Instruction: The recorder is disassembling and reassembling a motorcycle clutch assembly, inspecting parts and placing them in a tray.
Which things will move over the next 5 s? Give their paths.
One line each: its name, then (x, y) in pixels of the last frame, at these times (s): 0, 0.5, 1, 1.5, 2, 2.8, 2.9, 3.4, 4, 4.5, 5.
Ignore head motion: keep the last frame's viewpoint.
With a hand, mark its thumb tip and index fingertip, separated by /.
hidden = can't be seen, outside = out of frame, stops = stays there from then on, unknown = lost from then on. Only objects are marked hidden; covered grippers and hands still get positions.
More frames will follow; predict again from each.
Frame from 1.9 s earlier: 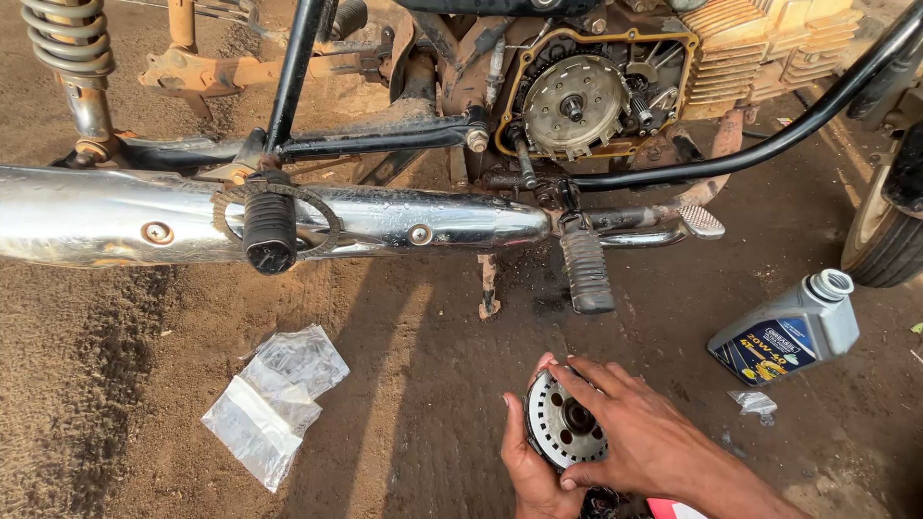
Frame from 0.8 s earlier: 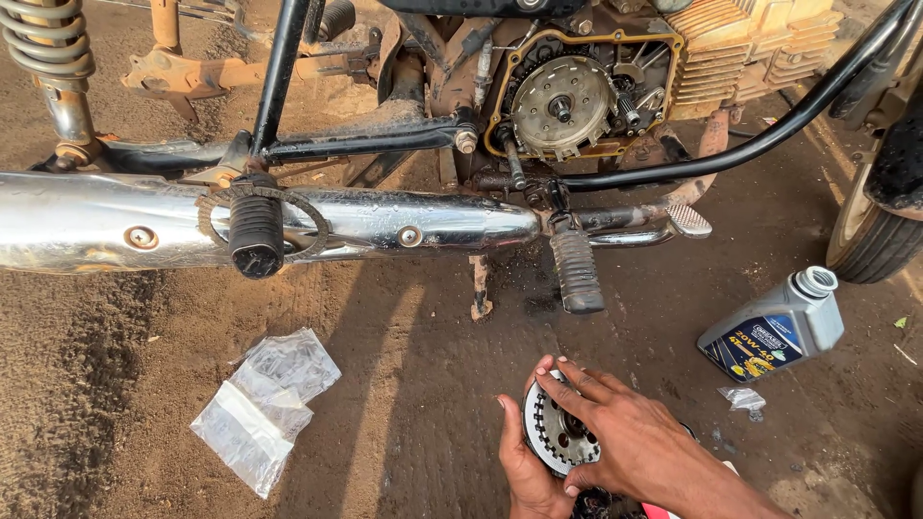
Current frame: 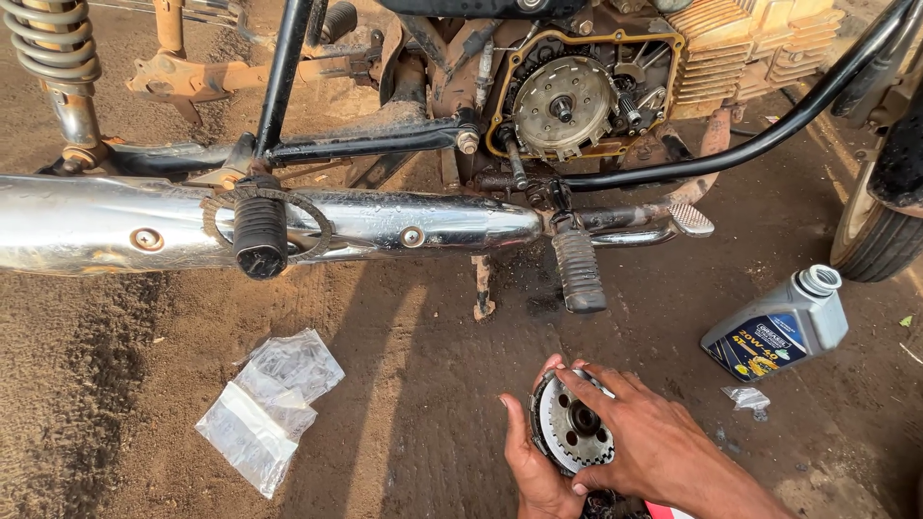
round clutch hub with stacked plates: (575, 421) (558, 404) (563, 194) (599, 225) (612, 230) (612, 233) (613, 232) (598, 233) (591, 227) (581, 234) (581, 242)
dark tabbed clutch friction ring: (267, 225) (267, 225) (267, 225) (267, 225) (267, 225) (267, 225) (267, 225) (267, 225) (267, 225) (467, 189) (574, 242)
left hand: (498, 395)/(557, 360) (472, 388)/(524, 336) (465, 176)/(540, 126) (521, 209)/(585, 168) (533, 208)/(598, 176) (522, 211)/(593, 175) (522, 212)/(593, 176) (508, 224)/(571, 194) (519, 227)/(558, 192) (495, 223)/(560, 179) (505, 222)/(558, 188)
right hand: (586, 492)/(561, 365) (573, 484)/(534, 341) (587, 279)/(529, 119) (609, 296)/(586, 173) (629, 295)/(589, 175) (647, 283)/(607, 183) (647, 281)/(598, 169) (643, 267)/(606, 176) (339, 239)/(304, 156) (532, 200)/(525, 183) (629, 285)/(596, 247)

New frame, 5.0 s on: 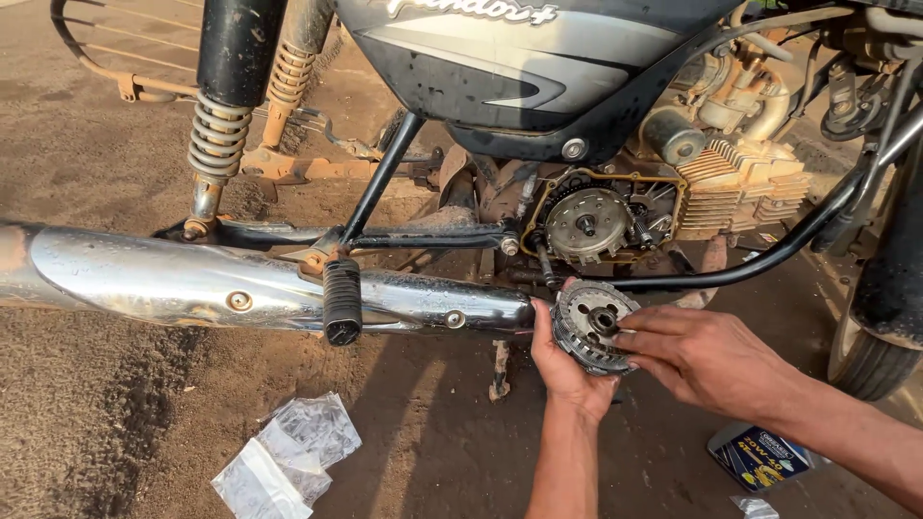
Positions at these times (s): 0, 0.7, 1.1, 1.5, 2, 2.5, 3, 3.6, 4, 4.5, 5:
round clutch hub with stacked plates: (597, 326) (609, 336) (611, 339) (611, 338) (609, 347) (610, 351) (610, 351) (642, 369) (639, 367) (662, 391) (647, 385)
dark tabbed clutch friction ring: (596, 327) (612, 338) (618, 343) (628, 340) (678, 290) (700, 302) (723, 321) stops
left hand: (531, 301)/(579, 277) (545, 302)/(603, 291) (546, 303)/(604, 289) (545, 300)/(604, 289) (532, 307)/(606, 289) (533, 305)/(618, 296) (537, 302)/(612, 299) (563, 310)/(644, 315) (554, 314)/(638, 313) (569, 315)/(681, 335) (556, 313)/(669, 330)
right hand: (639, 370)/(611, 332) (627, 390)/(587, 283) (626, 400)/(585, 283) (631, 397)/(595, 281) (680, 283)/(642, 288) (712, 345)/(729, 318) outside (668, 379)/(652, 334) (658, 445)/(636, 405) (733, 374)/(680, 354) (713, 387)/(665, 340)

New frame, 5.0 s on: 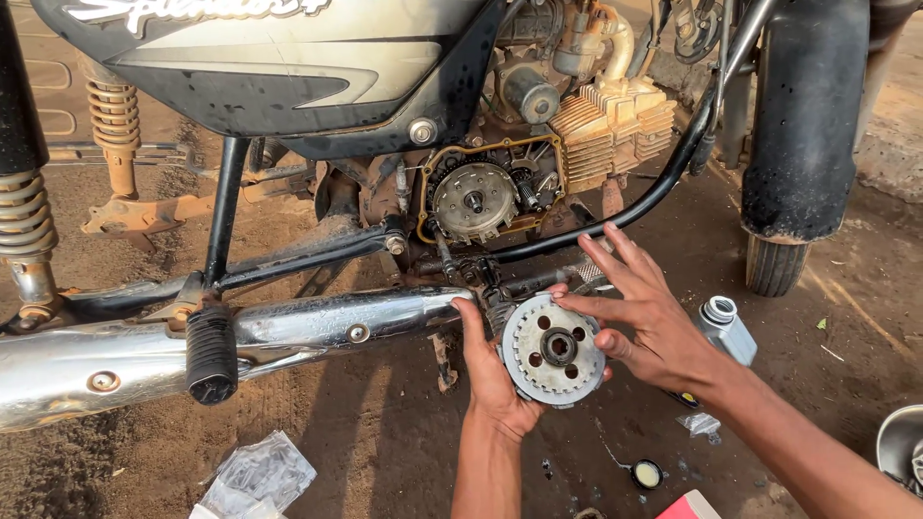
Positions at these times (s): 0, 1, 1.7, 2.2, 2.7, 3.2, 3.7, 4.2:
round clutch hub with stacked plates: (554, 349) (531, 331) (532, 332) (530, 334) (531, 352) (537, 341) stops
dark tabbed clutch friction ring: (557, 285) (557, 285) (557, 285) (557, 285) (584, 303) (529, 345) stops
left hand: (452, 301)/(564, 288) (433, 320)/(516, 278) (437, 321)/(514, 278) (439, 319)/(516, 282) (427, 324)/(528, 287) (466, 317)/(519, 294) (467, 315)/(524, 286) (466, 324)/(514, 293)
right hand: (604, 337)/(564, 298) (573, 444)/(557, 356) (561, 439)/(552, 375) (517, 437)/(512, 340) (614, 300)/(622, 247) (566, 415)/(555, 362) (550, 399)/(511, 289) (654, 388)/(652, 362)

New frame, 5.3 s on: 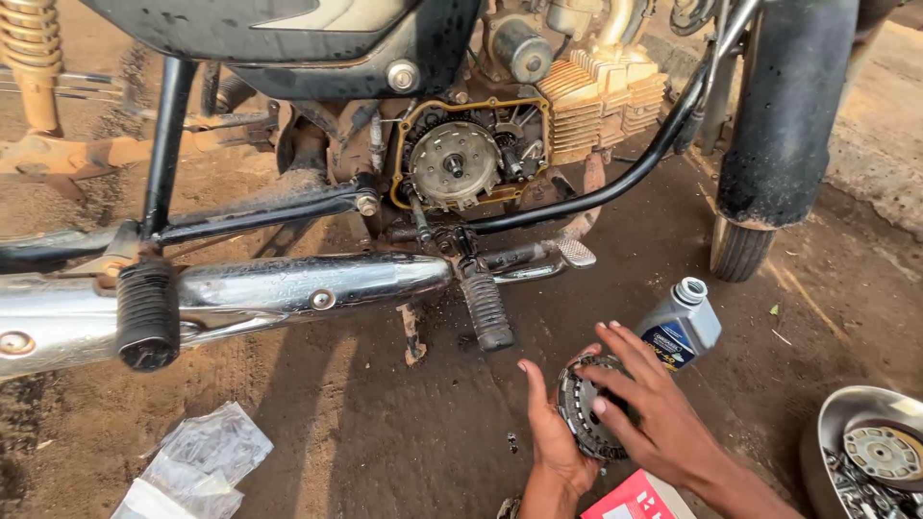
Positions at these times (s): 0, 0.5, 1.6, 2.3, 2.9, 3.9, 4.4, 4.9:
round clutch hub with stacked plates: (598, 407) (596, 408) (579, 399) (573, 397) (565, 400) (542, 401) (607, 416) (600, 415)
dark tabbed clutch friction ring: (598, 407) (596, 410) (581, 400) (574, 398) (566, 401) (543, 402) (607, 417) (600, 415)
left hand: (517, 365)/(597, 350) (517, 363)/(591, 348) (512, 365)/(571, 346) (505, 367)/(559, 346) (487, 378)/(546, 354) (471, 379)/(526, 355) (532, 382)/(599, 369) (521, 385)/(593, 367)
right hand: (597, 404)/(583, 374) (638, 418)/(622, 369) (631, 455)/(615, 379) (597, 469)/(572, 442) (588, 490)/(568, 430) (627, 473)/(621, 437) (623, 457)/(595, 425) (588, 465)/(575, 405)

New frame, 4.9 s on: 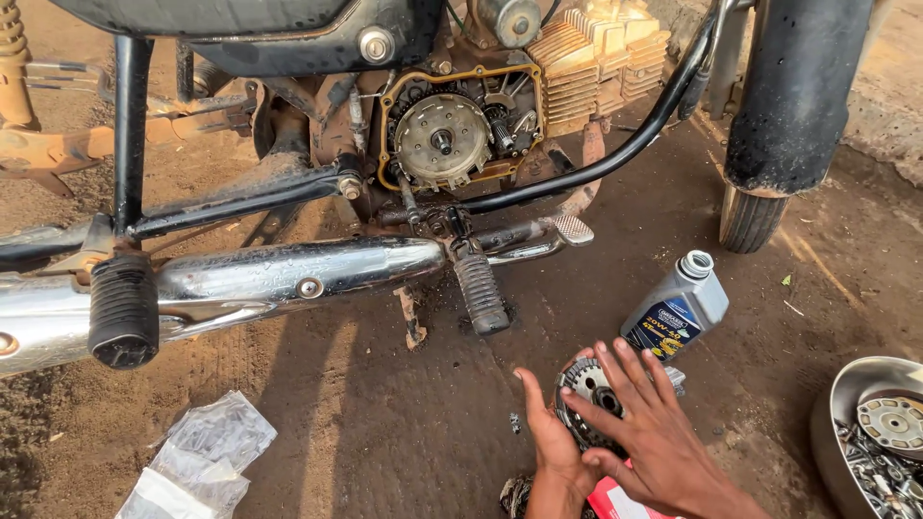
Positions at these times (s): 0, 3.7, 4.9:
round clutch hub with stacked plates: (596, 399) (567, 403) (568, 437)
dark tabbed clutch friction ring: (596, 401) (567, 404) (568, 437)
left hand: (514, 372)/(589, 351) (496, 373)/(559, 351) (494, 388)/(579, 379)
right hand: (583, 453)/(569, 391) (917, 378)/(896, 377) (640, 332)/(615, 332)

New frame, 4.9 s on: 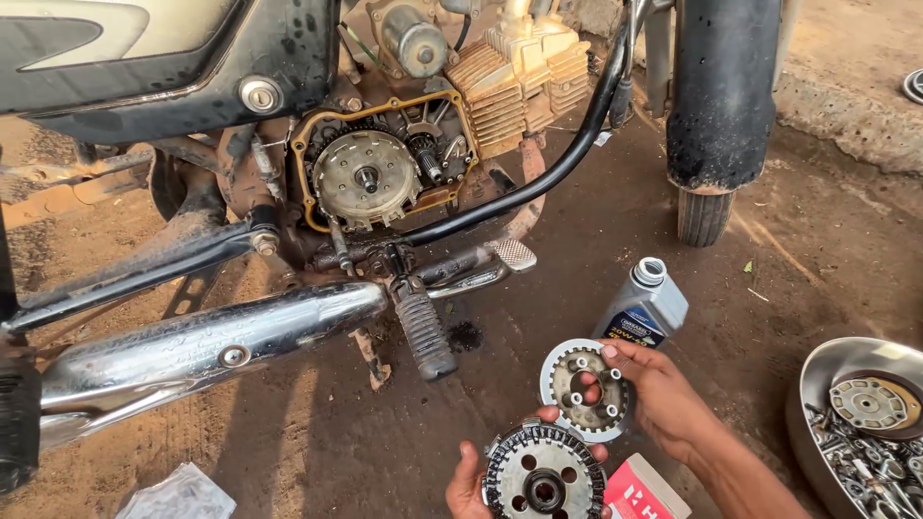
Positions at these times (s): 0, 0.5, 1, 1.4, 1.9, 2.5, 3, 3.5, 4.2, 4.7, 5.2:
round clutch hub with stacked plates: (542, 480) (528, 460) (483, 481) (484, 506) (482, 503) (511, 497) (513, 483) (508, 500) (491, 490) (466, 489) (511, 471)
dark tabbed clutch friction ring: (542, 480) (528, 460) (483, 481) (484, 506) (482, 503) (511, 497) (513, 483) (508, 500) (491, 490) (466, 489) (511, 473)
silver clutch pressure plate with posts: (586, 389) (575, 383) (526, 398) (547, 439) (540, 430) (545, 412) (531, 395) (529, 411) (533, 411) (502, 410) (596, 379)
dark oily rag: hidden hidden outside (587, 407) (563, 373) (605, 451) (585, 439) (588, 389) (561, 462) hidden hidden
left hand: (459, 435)/(548, 413) (473, 413)/(542, 401) (419, 439)/(495, 419) (412, 454)/(502, 448) (420, 460)/(509, 450) (446, 460)/(525, 439) (438, 452)/(520, 422) (453, 474)/(525, 443) (417, 462)/(511, 422) (374, 472)/(483, 428) (433, 439)/(517, 417)
right hand: (608, 350)/(584, 351) (621, 341)/(584, 347) outside/(594, 514) (575, 409)/(568, 377) (532, 389)/(535, 372) (582, 411)/(573, 412) (565, 405)/(554, 405) (547, 390)/(557, 393) (547, 440)/(550, 433) (572, 498)/(566, 470) (604, 380)/(586, 365)

